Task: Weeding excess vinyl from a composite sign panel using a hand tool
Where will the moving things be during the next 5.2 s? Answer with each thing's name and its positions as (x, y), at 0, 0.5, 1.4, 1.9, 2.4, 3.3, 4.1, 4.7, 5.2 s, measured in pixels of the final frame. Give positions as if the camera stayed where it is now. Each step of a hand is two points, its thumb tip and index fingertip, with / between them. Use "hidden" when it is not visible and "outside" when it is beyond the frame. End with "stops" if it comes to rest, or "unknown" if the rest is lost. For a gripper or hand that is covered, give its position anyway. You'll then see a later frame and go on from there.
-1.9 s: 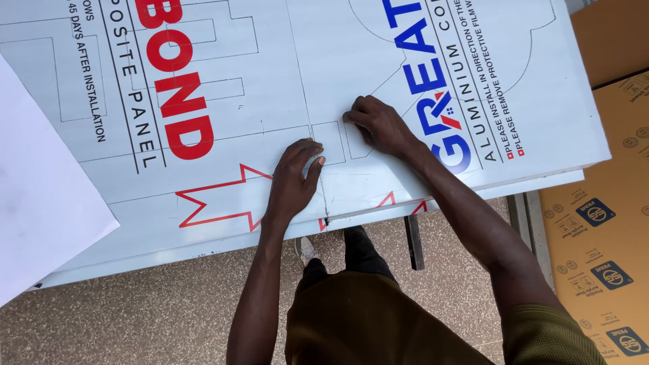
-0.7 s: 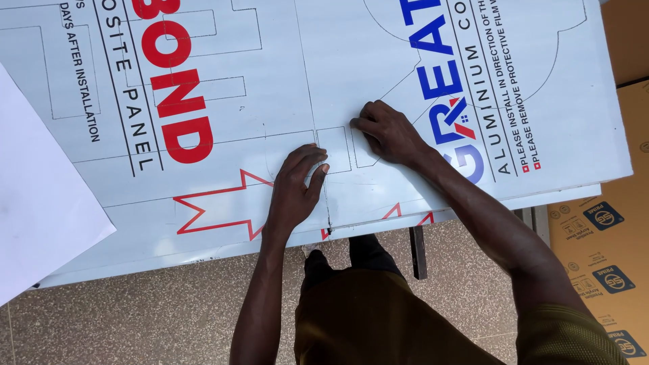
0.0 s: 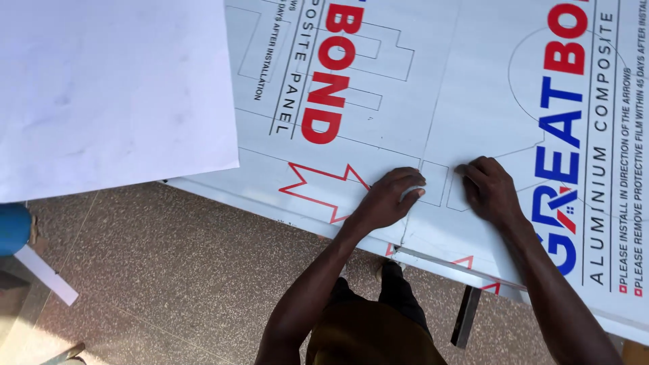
large cut piece of printed vinyl film: (578, 127) (578, 127) (578, 127) (492, 194) (526, 209) outside outside outside outside
small metal weeding blade: (456, 172) (458, 169) (453, 170) hidden hidden hidden hidden hidden outside
left hand: (420, 191)/(423, 185) (421, 191)/(424, 185) (423, 191)/(426, 184) (470, 197)/(456, 182) (547, 166)/(534, 175) (644, 193)/(630, 193) outside outside outside
right hand: (466, 178)/(457, 173) (464, 170)/(458, 169) (465, 172)/(457, 171) (478, 179)/(475, 179) (506, 188)/(542, 160) outside outside outside outside

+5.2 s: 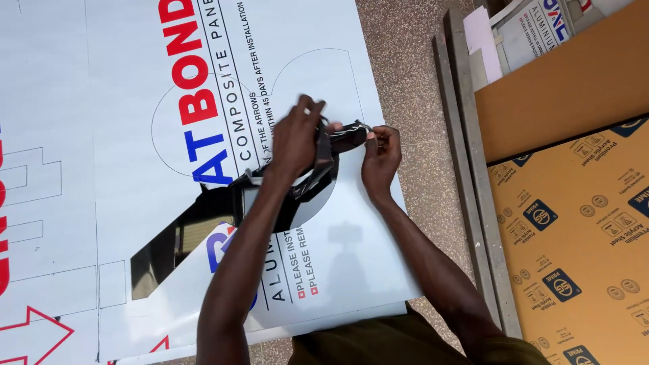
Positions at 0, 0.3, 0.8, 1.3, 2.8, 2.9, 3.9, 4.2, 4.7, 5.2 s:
large cut piece of printed vinyl film: (319, 157) (322, 141) (316, 135) (199, 131) (128, 357) (105, 348) outside outside outside outside
small metal weeding blade: (369, 135) (349, 142) (329, 141) (324, 140) hidden hidden hidden hidden hidden hidden
left hand: (338, 127)/(324, 105) (328, 115)/(322, 113) (320, 108)/(314, 86) (144, 92)/(156, 109) (111, 321)/(122, 306) (117, 333)/(125, 322) outside outside outside outside
right hand: (375, 133)/(376, 130) (359, 143)/(359, 139) (338, 139)/(330, 136) (336, 140)/(328, 139) (172, 344)/(140, 287) outside/(120, 336) outside (142, 277)/(134, 274) (145, 269)/(137, 268) (143, 275)/(134, 274)

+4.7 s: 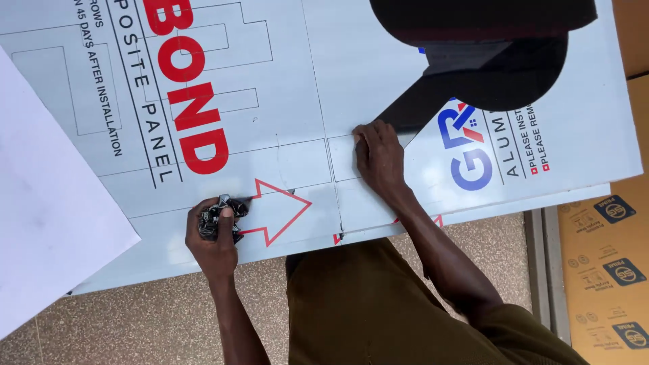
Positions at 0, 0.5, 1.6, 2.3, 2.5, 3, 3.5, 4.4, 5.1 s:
large cut piece of printed vinyl film: (221, 217) (207, 199) (209, 164) (206, 162) (208, 162) (208, 162) (208, 164) (209, 166) (207, 159)
small metal weeding blade: hidden hidden hidden (350, 139) (347, 137) hidden hidden (349, 141) (328, 142)
left hand: (223, 208)/(214, 201) (224, 198)/(217, 183) (231, 163)/(223, 145) (230, 161)/(221, 142) (231, 161)/(223, 142) (231, 163)/(224, 144) (230, 164)/(223, 145) (231, 164)/(224, 145) (235, 164)/(217, 137)
right hand: (362, 139)/(355, 136) (358, 145)/(352, 143) (352, 145)/(348, 143) (353, 144)/(349, 142) (353, 143)/(347, 140) (354, 147)/(346, 141) (353, 145)/(348, 140) (353, 145)/(351, 142) (333, 144)/(331, 144)

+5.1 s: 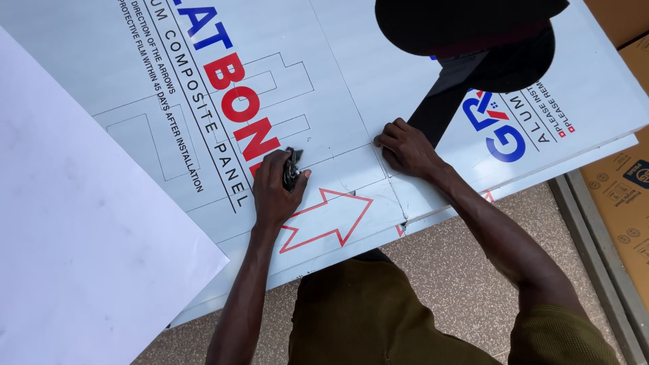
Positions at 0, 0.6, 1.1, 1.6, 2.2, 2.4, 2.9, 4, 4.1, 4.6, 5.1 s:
large cut piece of printed vinyl film: (291, 167) (228, 155) stops
small metal weeding blade: (376, 144) (386, 142) (420, 140) (416, 144) (419, 139) (419, 138) (416, 138) (394, 134) (396, 137) (395, 132) (389, 132)
left hand: (308, 172)/(290, 153) (384, 170)/(383, 166) (400, 165)/(399, 170) (392, 146)/(397, 144) (385, 137)/(392, 137) (390, 132)/(391, 136) (386, 144)/(391, 139) (381, 132)/(381, 133) stops
right hand: (381, 145)/(380, 145) (389, 141)/(388, 143) (424, 141)/(418, 140) (422, 144)/(416, 142) (425, 139)/(418, 139) (424, 137)/(419, 138) (424, 138)/(418, 139) (398, 132)/(397, 135) (399, 134)/(399, 138) (403, 132)/(399, 134) (400, 131)/(400, 133)

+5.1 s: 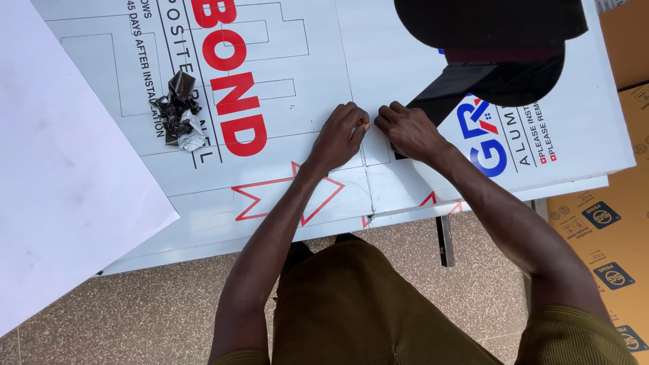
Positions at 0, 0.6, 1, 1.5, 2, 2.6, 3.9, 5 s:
small rectangular piece of vinyl film: (375, 146) (375, 146) (375, 146) (385, 135) (382, 140) (393, 136) (227, 190) (225, 193)
small metal weeding blade: (375, 124) (385, 121) (394, 114) (386, 122) (375, 124) (404, 122) (352, 129) (350, 126)
left hand: (365, 124)/(366, 126) (375, 132)/(377, 128) (373, 133)/(374, 131) (366, 137)/(372, 130) (361, 129)/(364, 121) (373, 152)/(367, 126) (246, 181)/(248, 180) (247, 182)/(250, 183)
right hand: (387, 125)/(387, 127) (391, 120)/(391, 122) (395, 112)/(393, 114) (388, 124)/(381, 120) (375, 126)/(377, 130) (396, 128)/(400, 118) (357, 126)/(353, 128) (357, 131)/(350, 128)

